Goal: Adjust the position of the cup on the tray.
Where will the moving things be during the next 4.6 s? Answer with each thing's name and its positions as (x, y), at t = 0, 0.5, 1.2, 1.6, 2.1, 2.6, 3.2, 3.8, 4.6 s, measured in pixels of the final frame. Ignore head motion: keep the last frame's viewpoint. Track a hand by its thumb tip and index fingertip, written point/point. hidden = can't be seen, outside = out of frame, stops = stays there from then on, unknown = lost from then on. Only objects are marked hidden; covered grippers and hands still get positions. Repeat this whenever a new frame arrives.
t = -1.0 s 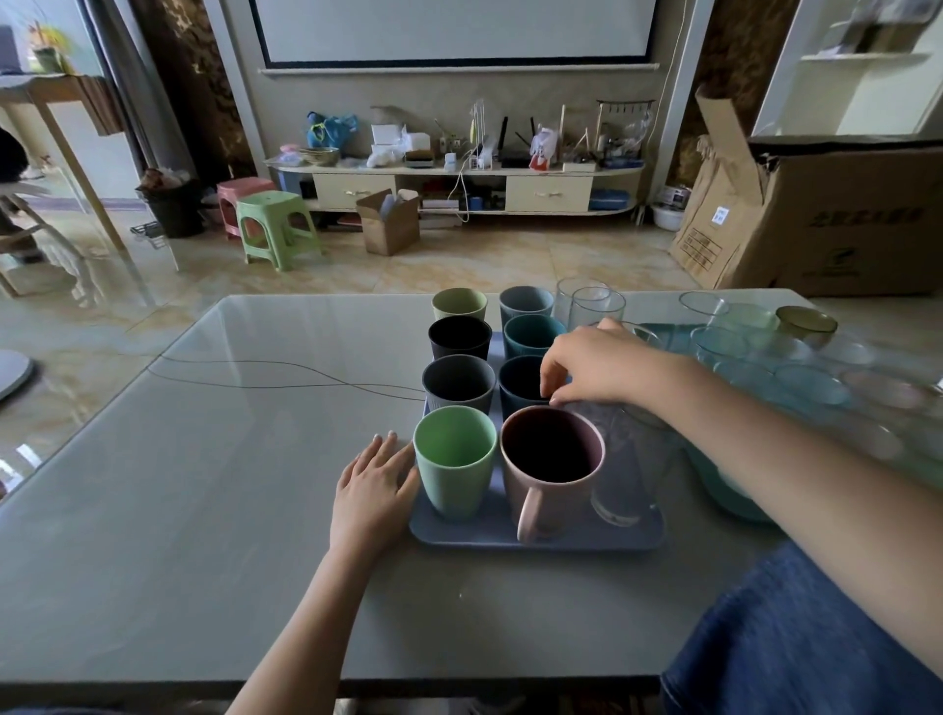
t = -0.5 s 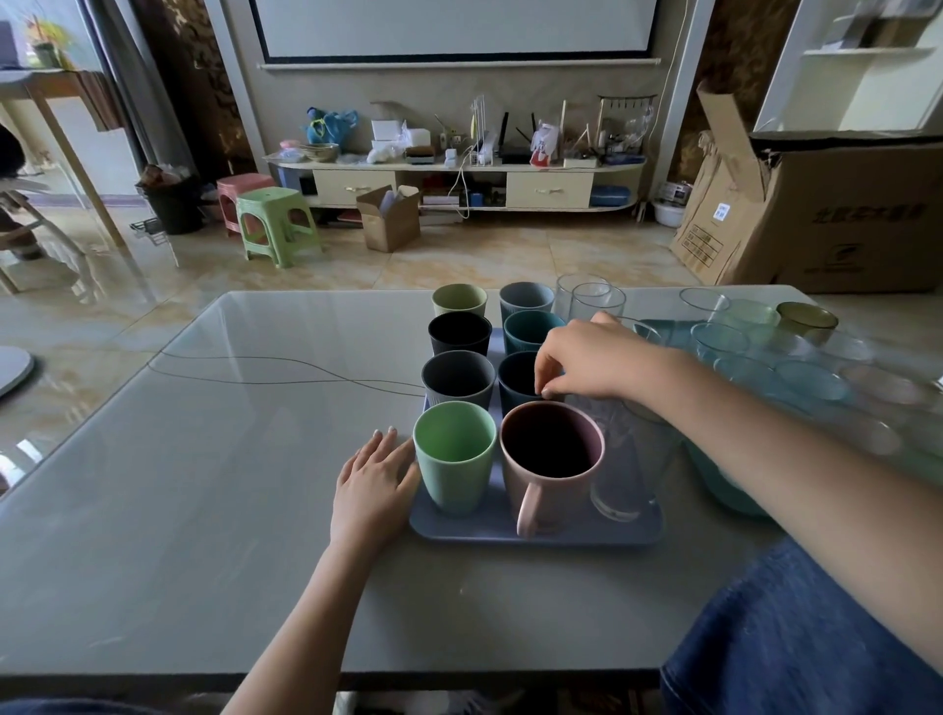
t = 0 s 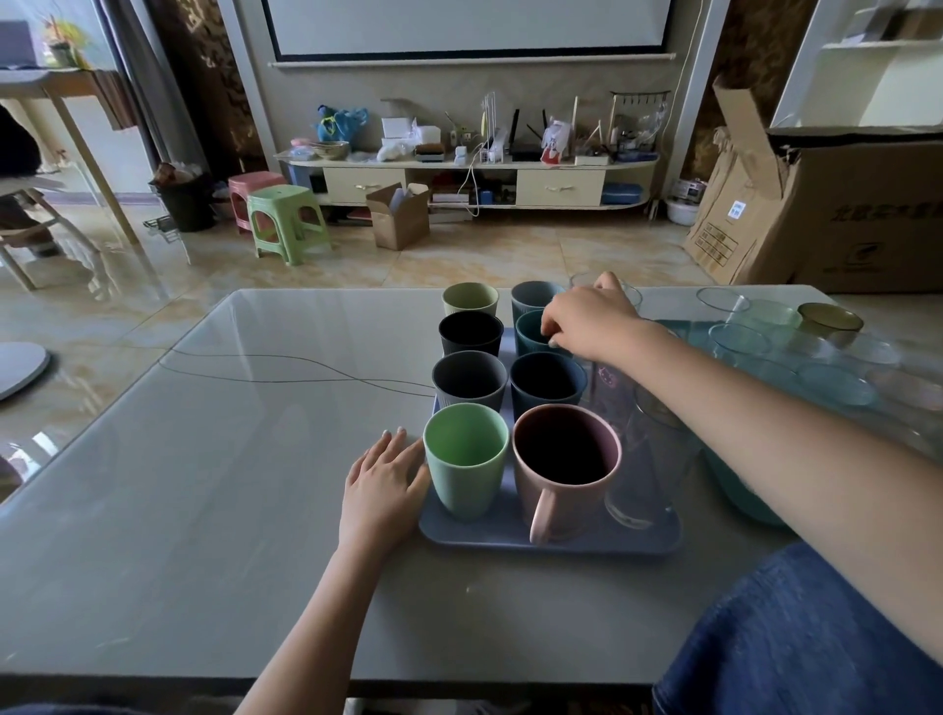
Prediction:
right hand: (549, 333)/(543, 328) (540, 338)/(533, 336) (544, 295)/(538, 292) (534, 296)/(527, 299) (509, 302)/(517, 304) (515, 287)/(525, 293) (527, 340)/(520, 337) (558, 292)/(544, 295) (643, 458)/(608, 384)

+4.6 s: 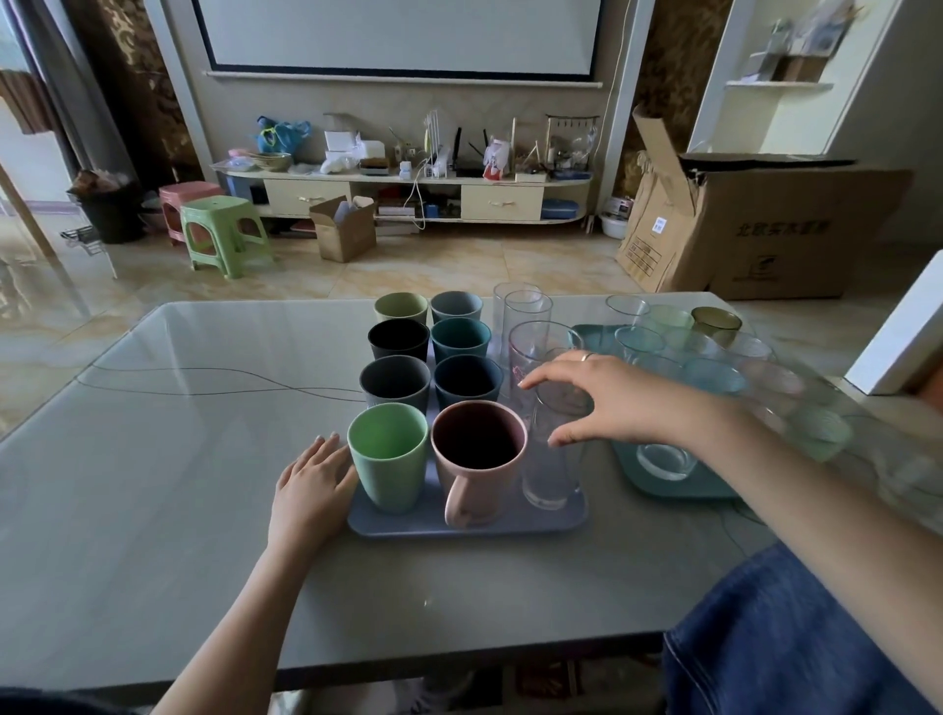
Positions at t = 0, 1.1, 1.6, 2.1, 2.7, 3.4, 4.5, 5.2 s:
tall clear glass: (554, 450) (564, 446) (575, 439) stops
slim clear glass: (526, 318) (526, 318) (526, 318) (526, 318) (526, 318) (529, 318) (546, 308) (546, 308)
lavender tray: (469, 444) (469, 444) (469, 444) (469, 444) (469, 444) (469, 444) (469, 444) (497, 431)
left hand: (355, 457)/(355, 435) (355, 461)/(355, 435) (354, 459)/(352, 435) (355, 461)/(349, 433) (356, 460)/(350, 431) (355, 459)/(348, 431) (353, 454)/(357, 432) (386, 442)/(395, 433)
right hand: (541, 442)/(514, 379) (568, 370)/(559, 377) (607, 355)/(545, 344) (544, 325)/(543, 329) (584, 291)/(541, 282) (548, 306)/(542, 311) (600, 504)/(614, 530) (601, 488)/(605, 517)

